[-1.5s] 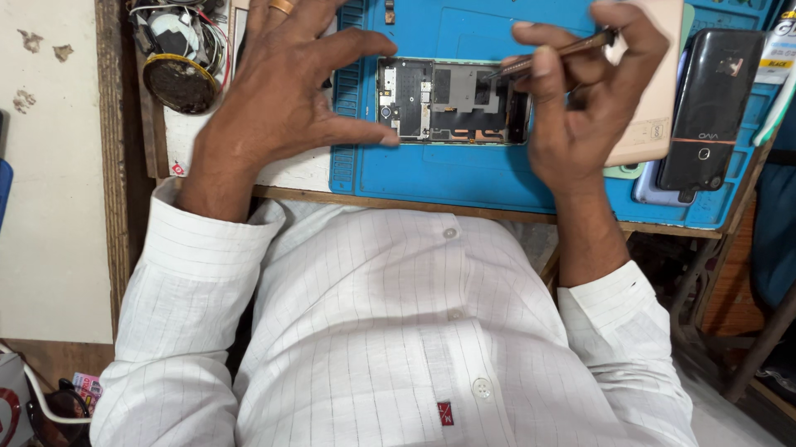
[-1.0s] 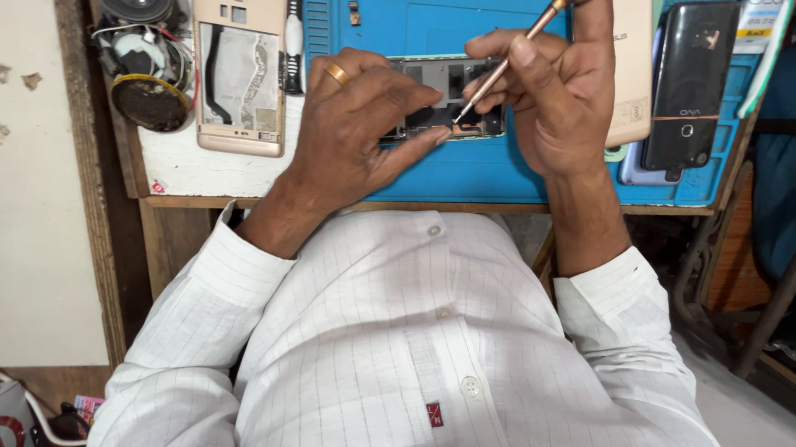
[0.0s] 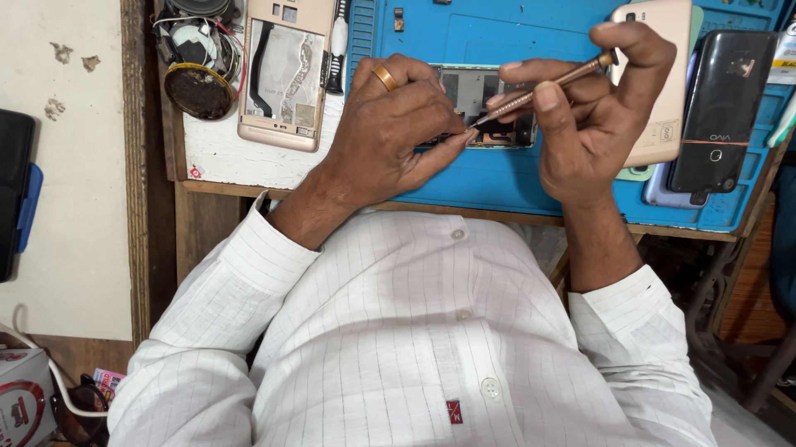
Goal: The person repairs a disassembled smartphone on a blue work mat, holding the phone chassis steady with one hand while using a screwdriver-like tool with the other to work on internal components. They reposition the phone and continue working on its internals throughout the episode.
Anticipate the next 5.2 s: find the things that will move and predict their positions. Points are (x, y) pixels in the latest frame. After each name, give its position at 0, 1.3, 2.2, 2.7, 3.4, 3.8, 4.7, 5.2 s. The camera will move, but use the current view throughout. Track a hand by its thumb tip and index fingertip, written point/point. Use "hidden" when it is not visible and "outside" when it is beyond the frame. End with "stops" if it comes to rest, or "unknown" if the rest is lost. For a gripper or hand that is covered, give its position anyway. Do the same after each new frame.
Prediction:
open smartphone chassis: (463, 103) (463, 103) (451, 99) (444, 99) (439, 99) (431, 103) (451, 88) (454, 92)
copper precision screwdriver: (542, 91) (513, 105) (441, 4) (425, 25) (424, 28) (405, 19) stops
left hand: (471, 140)/(456, 134) (455, 122)/(440, 125) (396, 130)/(367, 77) (402, 133)/(364, 86) stops
right hand: (543, 86)/(597, 42) (496, 119)/(565, 59) (434, 19)/outside (420, 38)/outside (419, 40)/outside (402, 42)/outside (382, 55)/outside (393, 51)/outside

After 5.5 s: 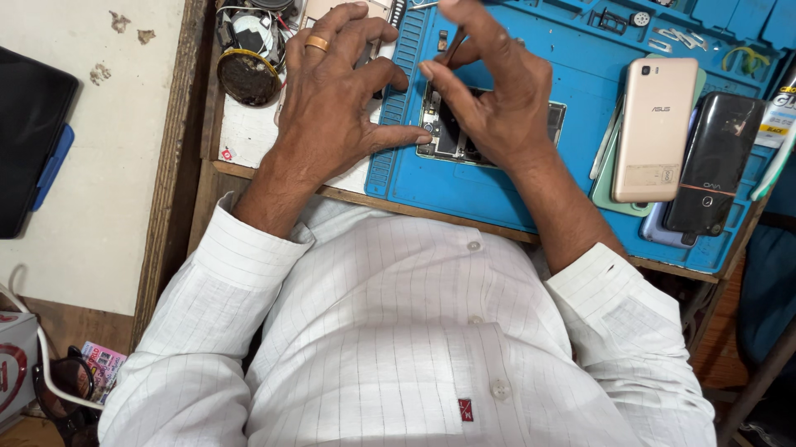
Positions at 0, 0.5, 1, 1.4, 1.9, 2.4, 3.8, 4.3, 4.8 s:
open smartphone chassis: (483, 114) (483, 116) (473, 135) stops
copper precision screwdriver: (453, 48) (447, 52) (453, 44) (450, 48) (449, 48) (454, 43) (446, 47) (516, 53) (589, 59)
left hand: (423, 148)/(398, 96) (426, 154)/(400, 94) (428, 180)/(424, 86) (426, 180)/(425, 86) (425, 179)/(422, 88) (425, 180)/(423, 84) (425, 175)/(417, 70) (426, 175)/(412, 67) (420, 160)/(412, 87)
right hand: (423, 69)/(449, 7) (422, 70)/(447, 19) (439, 69)/(463, 6) (426, 69)/(446, 7) (422, 72)/(440, 14) (424, 68)/(447, 4) (430, 75)/(449, 18) (407, 75)/(410, 40) (551, 73)/(640, 22)

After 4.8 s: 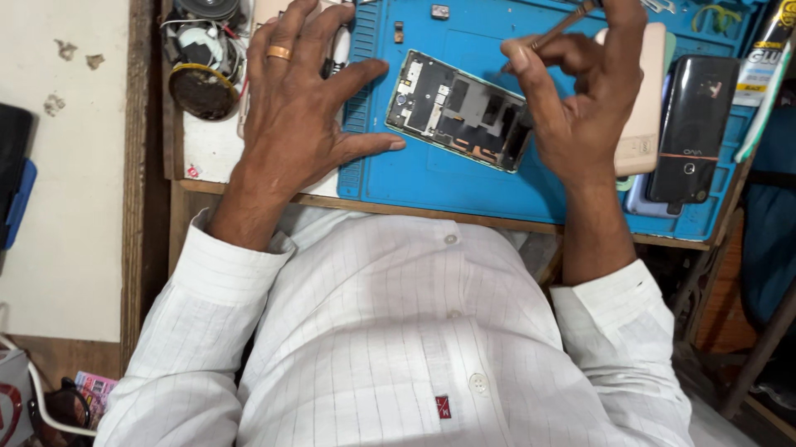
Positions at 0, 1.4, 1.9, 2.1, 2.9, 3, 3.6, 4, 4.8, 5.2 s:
copper precision screwdriver: (551, 34) (556, 61) (497, 97) (497, 98) (501, 116) (499, 117) (496, 126) (476, 140) (496, 119) (495, 121)
left hand: (396, 155)/(378, 82) (409, 146)/(387, 121) (448, 163)/(433, 142) (446, 161)/(430, 147) (432, 151)/(421, 152) (432, 151)/(421, 152) (431, 150)/(419, 152) (428, 148)/(417, 150) (433, 146)/(424, 140) (427, 142)/(416, 144)
right hand: (515, 52)/outside (532, 60)/(612, 8) (485, 98)/(533, 27) (486, 103)/(536, 35) (481, 120)/(541, 67) (478, 122)/(537, 69) (473, 130)/(529, 87) (453, 144)/(502, 101) (474, 127)/(546, 66) (470, 129)/(543, 69)

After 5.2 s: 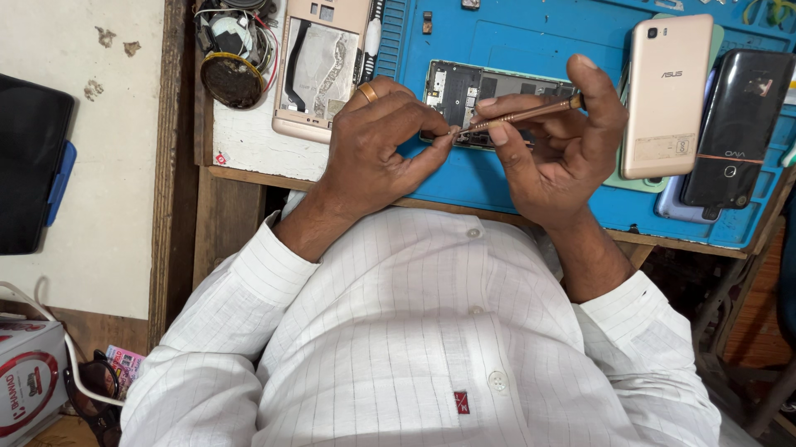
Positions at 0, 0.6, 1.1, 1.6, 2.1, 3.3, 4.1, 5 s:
copper precision screwdriver: (522, 115) (516, 120) (511, 127) (505, 131) (513, 121) (456, 124) (448, 116) (450, 118)
left hand: (450, 135)/(440, 137) (449, 136)/(438, 138) (449, 138)/(439, 141) (449, 138)/(439, 141) (450, 138)/(437, 139) (402, 81)/(391, 79) (402, 81)/(391, 80) (406, 86)/(402, 73)
right hand: (496, 123)/(577, 62) (492, 129)/(566, 73) (487, 132)/(554, 82) (481, 133)/(538, 92) (489, 127)/(557, 73) (441, 128)/(460, 82) (428, 130)/(442, 79) (440, 135)/(447, 74)

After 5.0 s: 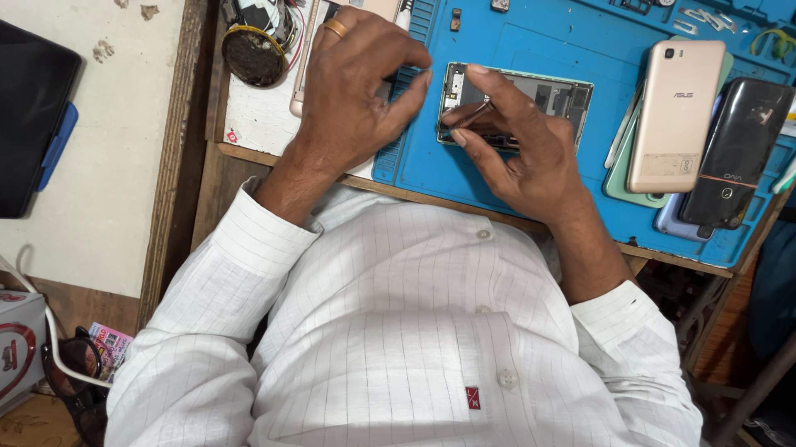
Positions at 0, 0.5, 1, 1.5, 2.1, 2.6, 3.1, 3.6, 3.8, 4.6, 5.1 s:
copper precision screwdriver: (471, 117) (493, 139) (499, 128) (510, 117) (493, 131) (493, 138) (486, 126) (499, 120) (495, 125) (477, 144) (478, 135)
left hand: (428, 82)/(425, 69) (449, 160)/(453, 118) stops
right hand: (457, 134)/(475, 72) (477, 149)/(497, 100) (481, 141)/(516, 88) (488, 132)/(536, 72) (461, 144)/(501, 91) (473, 150)/(500, 98) (466, 143)/(506, 90) (481, 138)/(521, 84) (481, 140)/(519, 90) (469, 151)/(492, 119) (465, 150)/(490, 108)

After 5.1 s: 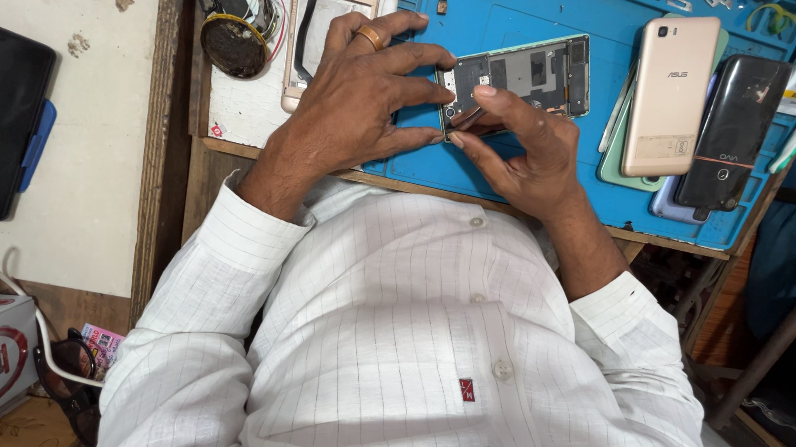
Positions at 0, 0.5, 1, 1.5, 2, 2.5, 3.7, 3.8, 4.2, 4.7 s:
open smartphone chassis: (517, 86) (517, 87) (516, 84) (509, 85) (509, 73) (509, 85) (507, 86) (510, 81) (499, 69) (500, 66)
copper precision screwdriver: (469, 120) (467, 122) (460, 126) (477, 112) (471, 110) (462, 124) (573, 62) (581, 60) (555, 51) (477, 38)
left hand: (437, 144)/(442, 105) (438, 144)/(442, 107) (440, 136)/(444, 105) (438, 138)/(441, 106) (435, 138)/(439, 103) (435, 137)/(439, 104) (438, 149)/(439, 96) (435, 139)/(438, 90) (426, 103)/(428, 64) (426, 104)/(428, 71)
right hand: (457, 136)/(479, 92) (454, 138)/(473, 96) (452, 139)/(460, 102) (460, 127)/(490, 79) (455, 127)/(485, 75) (445, 130)/(473, 97) (540, 77)/(645, 27) (547, 73)/(657, 26) (522, 64)/(624, 6) (455, 56)/outside

